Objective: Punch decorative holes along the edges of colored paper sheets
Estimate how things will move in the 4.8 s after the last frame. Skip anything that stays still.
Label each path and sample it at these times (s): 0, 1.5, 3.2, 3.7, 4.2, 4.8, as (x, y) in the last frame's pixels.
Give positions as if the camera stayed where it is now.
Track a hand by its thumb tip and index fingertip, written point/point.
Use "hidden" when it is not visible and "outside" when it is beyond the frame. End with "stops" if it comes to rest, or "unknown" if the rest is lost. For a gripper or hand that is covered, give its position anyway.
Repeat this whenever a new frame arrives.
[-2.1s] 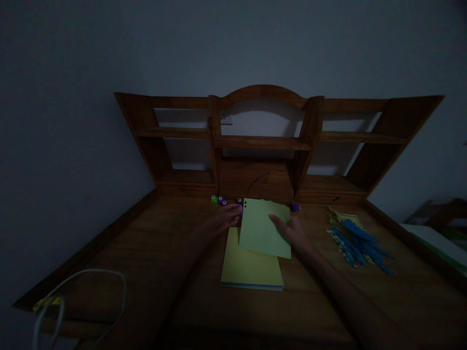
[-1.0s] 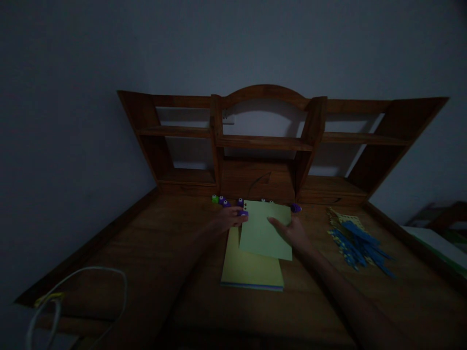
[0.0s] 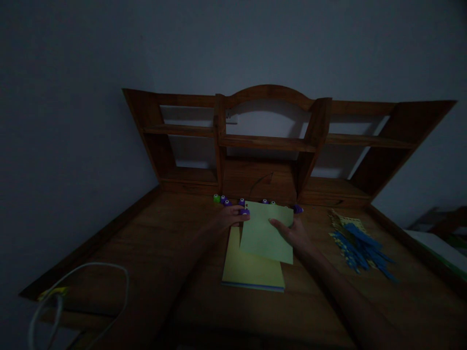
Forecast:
light green paper sheet: (267, 231) (264, 233) (270, 225) (270, 225) (274, 222) (289, 210)
purple craft punch: (245, 212) (243, 212) hidden (219, 198) hidden hidden
right hand: (274, 220)/(273, 218) (272, 222)/(270, 221) (279, 216)/(280, 211) (279, 215)/(281, 210) (283, 213)/(284, 212) (297, 208)/(296, 207)

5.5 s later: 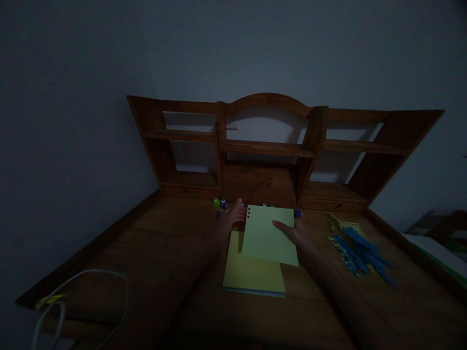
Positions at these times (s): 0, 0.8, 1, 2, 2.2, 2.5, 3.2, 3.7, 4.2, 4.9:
light green paper sheet: (269, 233) (264, 253) (266, 254) (254, 206) (248, 201) (248, 196) (240, 192) (247, 195) (243, 192) (257, 194)
red craft punch: hidden (285, 214) (281, 214) (297, 208) (295, 207) (287, 211) (268, 227) stops
left hand: (240, 201)/(246, 211) (258, 238)/(260, 236) (259, 238)/(262, 237) (240, 207)/(241, 209) (239, 210)/(237, 208) (248, 214)/(247, 213) (248, 211)/(251, 223) (249, 214)/(250, 226) (247, 214)/(250, 224) (255, 214)/(256, 225)

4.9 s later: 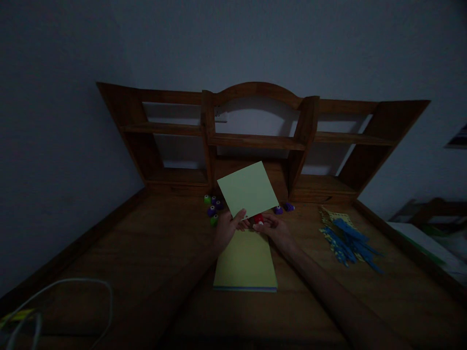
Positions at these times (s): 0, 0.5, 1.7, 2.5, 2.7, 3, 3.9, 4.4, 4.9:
light green paper sheet: (248, 190) (249, 191) (227, 193) (229, 196) (233, 196) (236, 197) (240, 198) stops
red craft punch: (258, 220) (254, 222) (259, 220) (264, 217) (267, 215) (265, 215) (261, 219) stops
left hand: (245, 210)/(247, 221) (242, 209)/(247, 222) (244, 211)/(245, 208) (247, 214)/(247, 219) (249, 215)/(249, 221) (250, 217)/(249, 223) (251, 219)/(248, 219) (250, 218)/(247, 224) (249, 216)/(248, 225)
right hand: (256, 228)/(257, 218) (253, 234)/(254, 221) (257, 227)/(257, 216) (268, 213)/(262, 215) (272, 211)/(266, 213) (269, 213)/(265, 212) (264, 220)/(261, 217) (261, 227)/(260, 215) (262, 224)/(260, 214)

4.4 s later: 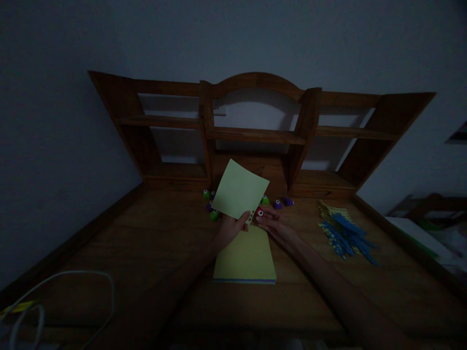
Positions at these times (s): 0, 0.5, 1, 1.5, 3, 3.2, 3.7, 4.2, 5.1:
light green paper sheet: (240, 192) (242, 190) (241, 189) (252, 195) hidden (254, 194) (241, 186) stops
red craft punch: (260, 214) (260, 212) (260, 214) (257, 216) (258, 218) (256, 218) (256, 219) (275, 212) (275, 212)
right hand: (260, 221)/(259, 210) (261, 219)/(260, 208) (262, 217)/(260, 209) (260, 218)/(257, 216) (259, 219)/(259, 219) (257, 222)/(258, 217) (256, 224)/(255, 217) (272, 213)/(273, 210) (280, 204)/(273, 198)

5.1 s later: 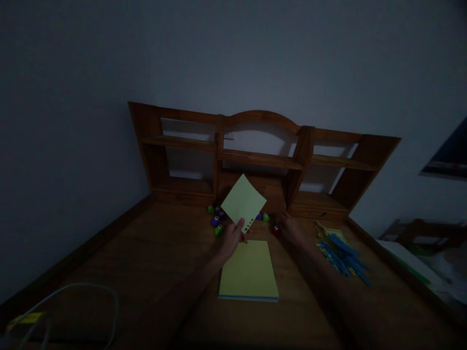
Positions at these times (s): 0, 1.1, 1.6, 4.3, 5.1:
light green paper sheet: (244, 202) (244, 202) (251, 204) (259, 214) (244, 205)
left hand: (244, 219)/(249, 229) (251, 224)/(252, 231) (253, 226)/(252, 237) (257, 232)/(255, 235) (246, 222)/(247, 232)
right hand: (280, 223)/(274, 216) (262, 239)/(262, 228) (264, 238)/(263, 228) (264, 240)/(262, 238) (262, 241)/(259, 236)

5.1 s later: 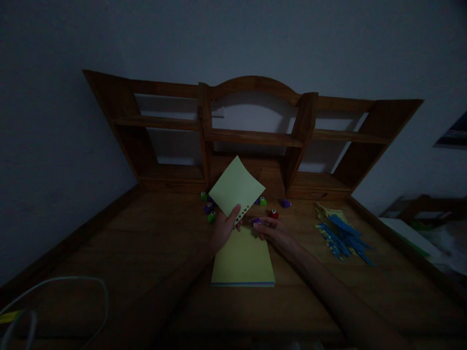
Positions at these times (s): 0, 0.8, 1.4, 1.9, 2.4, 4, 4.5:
light green paper sheet: (236, 190) (225, 190) stops
purple craft punch: (258, 223) (258, 223) (257, 223) (257, 223) (256, 223) (280, 211) (280, 211)
left hand: (239, 207)/(241, 218) (234, 203)/(237, 212) (235, 203)/(237, 211) (235, 203)/(237, 211) (234, 203)/(236, 211) (232, 203)/(235, 206) (232, 203)/(235, 211)
right hand: (256, 227)/(254, 222) (258, 223)/(254, 219) (257, 224)/(253, 220) (257, 224)/(253, 220) (256, 224)/(253, 220) (308, 263)/(312, 231) unknown

